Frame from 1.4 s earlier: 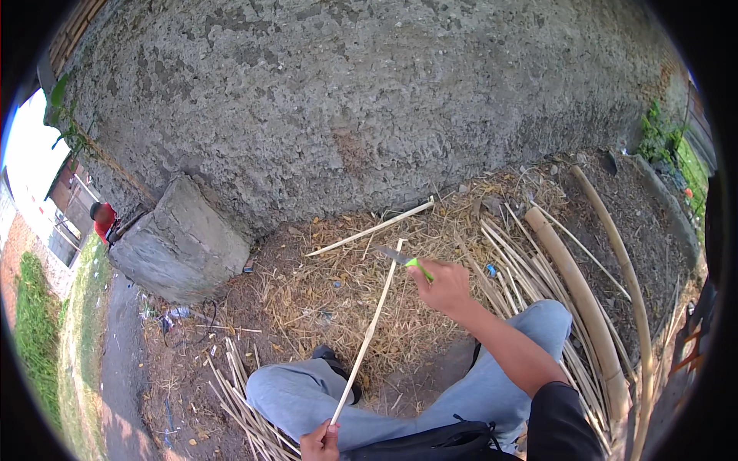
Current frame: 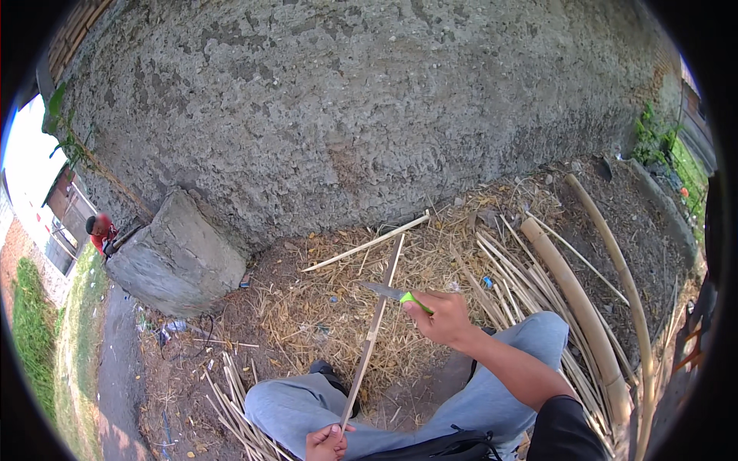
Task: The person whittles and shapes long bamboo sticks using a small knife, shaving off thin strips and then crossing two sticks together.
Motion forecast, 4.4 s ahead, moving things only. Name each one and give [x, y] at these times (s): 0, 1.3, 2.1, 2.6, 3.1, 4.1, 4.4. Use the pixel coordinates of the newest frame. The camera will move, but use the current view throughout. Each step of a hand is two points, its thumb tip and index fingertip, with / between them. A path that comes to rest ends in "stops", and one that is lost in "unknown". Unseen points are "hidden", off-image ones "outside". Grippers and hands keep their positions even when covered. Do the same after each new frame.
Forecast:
knife with green handle: [404, 296] [412, 308] [413, 292] [393, 323] [417, 372] [404, 364] [396, 373]
thin shaved bamboo strip: [371, 334] [354, 346] [453, 143] [425, 199] [388, 268] stops
left hand: [335, 424]/[345, 428] [281, 402]/[278, 399] [402, 307]/[402, 296] [380, 342]/[396, 349] [367, 395]/[387, 392] [372, 394]/[385, 405] unknown
right hand: [406, 312]/[410, 301] [429, 305]/[415, 291] [403, 298]/[411, 297] [392, 331]/[401, 318] [424, 383]/[426, 371] [405, 381]/[412, 370] [405, 375]/[412, 364]

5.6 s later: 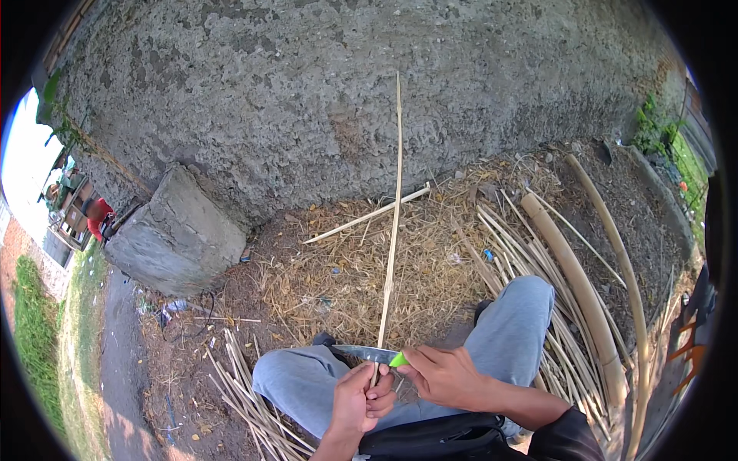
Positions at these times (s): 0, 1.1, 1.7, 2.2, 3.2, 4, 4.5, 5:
knife with green handle: [391, 357] [396, 350] [421, 278] [398, 349] [394, 336] [386, 343] [405, 304] [397, 324]
left hand: [369, 363]/[385, 371] [372, 360]/[384, 374] [374, 358]/[385, 374] [376, 359]/[387, 372] [370, 360]/[383, 372] [362, 360]/[370, 375] [364, 358]/[375, 373] [367, 359]/[379, 372]
right hand: [400, 368]/[405, 351] [404, 355]/[410, 347] [424, 291]/[429, 289] [405, 353]/[416, 347] [402, 338]/[410, 333] [397, 344]/[404, 336] [408, 318]/[416, 316] [404, 332]/[409, 328]

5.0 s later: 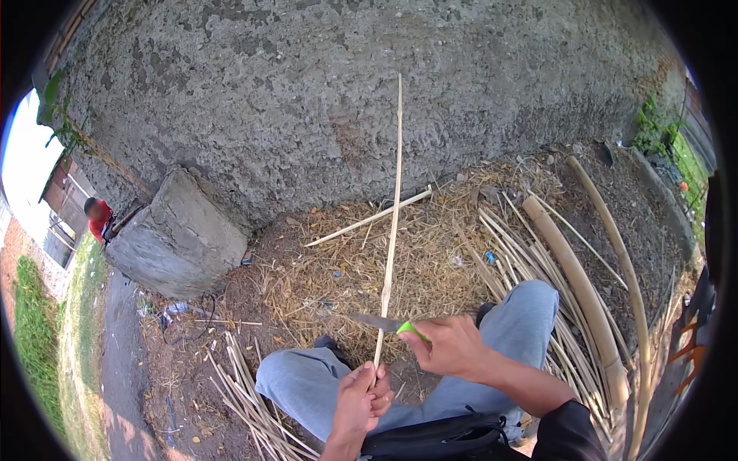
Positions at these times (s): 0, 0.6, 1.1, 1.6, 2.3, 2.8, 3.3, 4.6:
knife with green handle: [400, 326] [397, 335] [391, 314] [422, 307] [452, 306] [594, 320] [609, 344] [565, 344]
thin shaved bamboo strip: [393, 234] [394, 231] [386, 232] [389, 233] [382, 229] [385, 222] [369, 236] hidden
left hand: [370, 362]/[382, 375] [370, 360]/[384, 373] [355, 359]/[358, 370] [359, 363]/[374, 357] [356, 356]/[371, 351] [356, 354]/[370, 350] [339, 373]/[349, 372] outside
right hand: [407, 334]/[412, 330] [408, 335]/[414, 330] [403, 318]/[410, 315] [425, 317]/[426, 314] [458, 315]/[455, 314] [595, 319]/[581, 328] [614, 345]/[600, 351] [558, 344]/[559, 346]

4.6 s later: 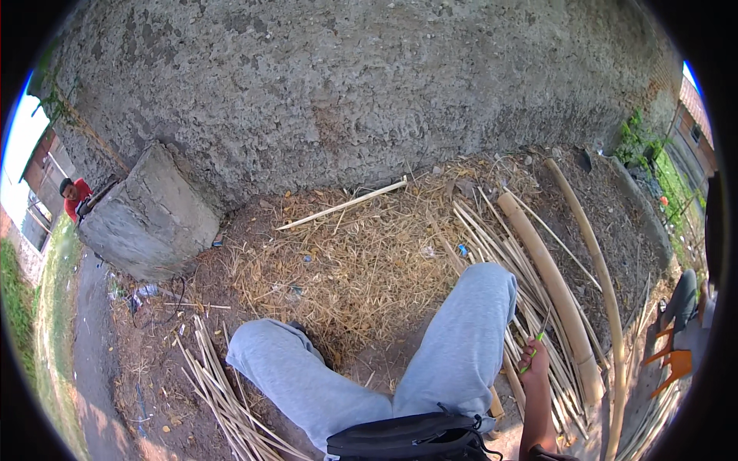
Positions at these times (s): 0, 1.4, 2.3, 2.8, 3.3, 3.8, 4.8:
knife with green handle: [537, 339] hidden hidden hidden [559, 282] [645, 200] [497, 179]
wide flat bamboo strip: hidden hidden hidden [531, 277] [543, 238] [545, 145] [393, 204]
left hand: [288, 457]/[278, 460] outside outside outside outside [223, 362]/[209, 352] [304, 248]/[299, 236]
right hand: [531, 338]/[532, 341] [512, 314]/[509, 320] [503, 299]/[503, 303] [495, 300]/[497, 302] [571, 285]/[572, 282] [633, 176]/[638, 168] [476, 169]/[469, 172]

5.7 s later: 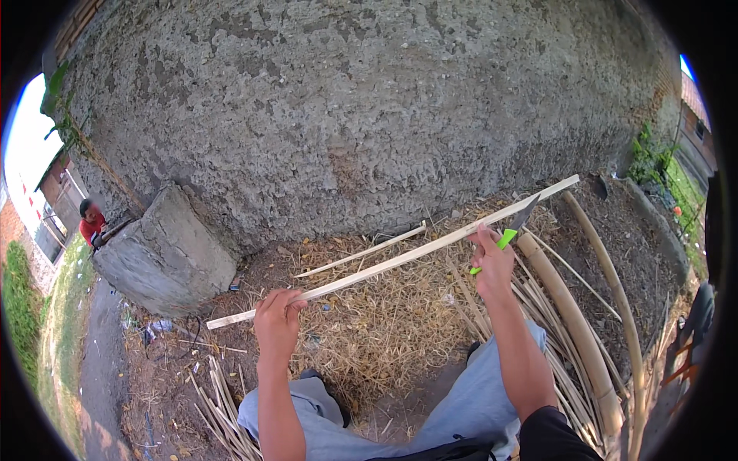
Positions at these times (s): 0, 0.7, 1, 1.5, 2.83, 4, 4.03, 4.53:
knife with green handle: [511, 233] [512, 229] [511, 229] [511, 231] [545, 247] [541, 248] [541, 248] [531, 254]
wide flat bamboo strip: [404, 258] [409, 255] [408, 255] [404, 258] [419, 263] stops
left hand: [299, 303]/[298, 294] [300, 302]/[295, 299] [299, 303]/[295, 298] [301, 304]/[298, 296] [259, 287]/[244, 283] [248, 289]/[247, 291] stops
right hand: [483, 225]/[476, 232] [474, 228]/[474, 230] [472, 230]/[476, 232] [476, 228]/[478, 233] [546, 221]/[541, 231] [540, 227]/[529, 226] [540, 228]/[530, 226] [541, 234]/[532, 233]

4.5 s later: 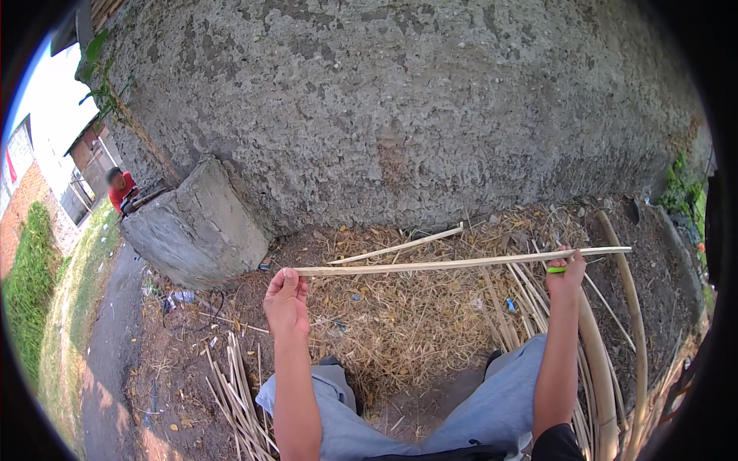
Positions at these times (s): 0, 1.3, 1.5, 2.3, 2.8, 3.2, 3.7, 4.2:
knife with green handle: [565, 269] [577, 271] [579, 271] [583, 270] [585, 258] [541, 260] [549, 253] [540, 258]
wide flat bamboo strip: [459, 264] [473, 262] [476, 264] [486, 267] [507, 265] [486, 270] [462, 268] [454, 269]
left hand: [290, 270]/[287, 270] [302, 270]/[303, 266] [305, 272]/[307, 273] [318, 278]/[316, 273] [338, 297]/[331, 297] [403, 306]/[400, 284] [396, 299]/[382, 291] [381, 293]/[367, 285]
right hand: [577, 250]/[569, 248] [592, 251]/[582, 249] [596, 250]/[585, 249] [600, 255]/[588, 250] [591, 248]/[576, 245] [551, 247]/[532, 247] [537, 241]/[517, 236] [489, 264]/[511, 241]

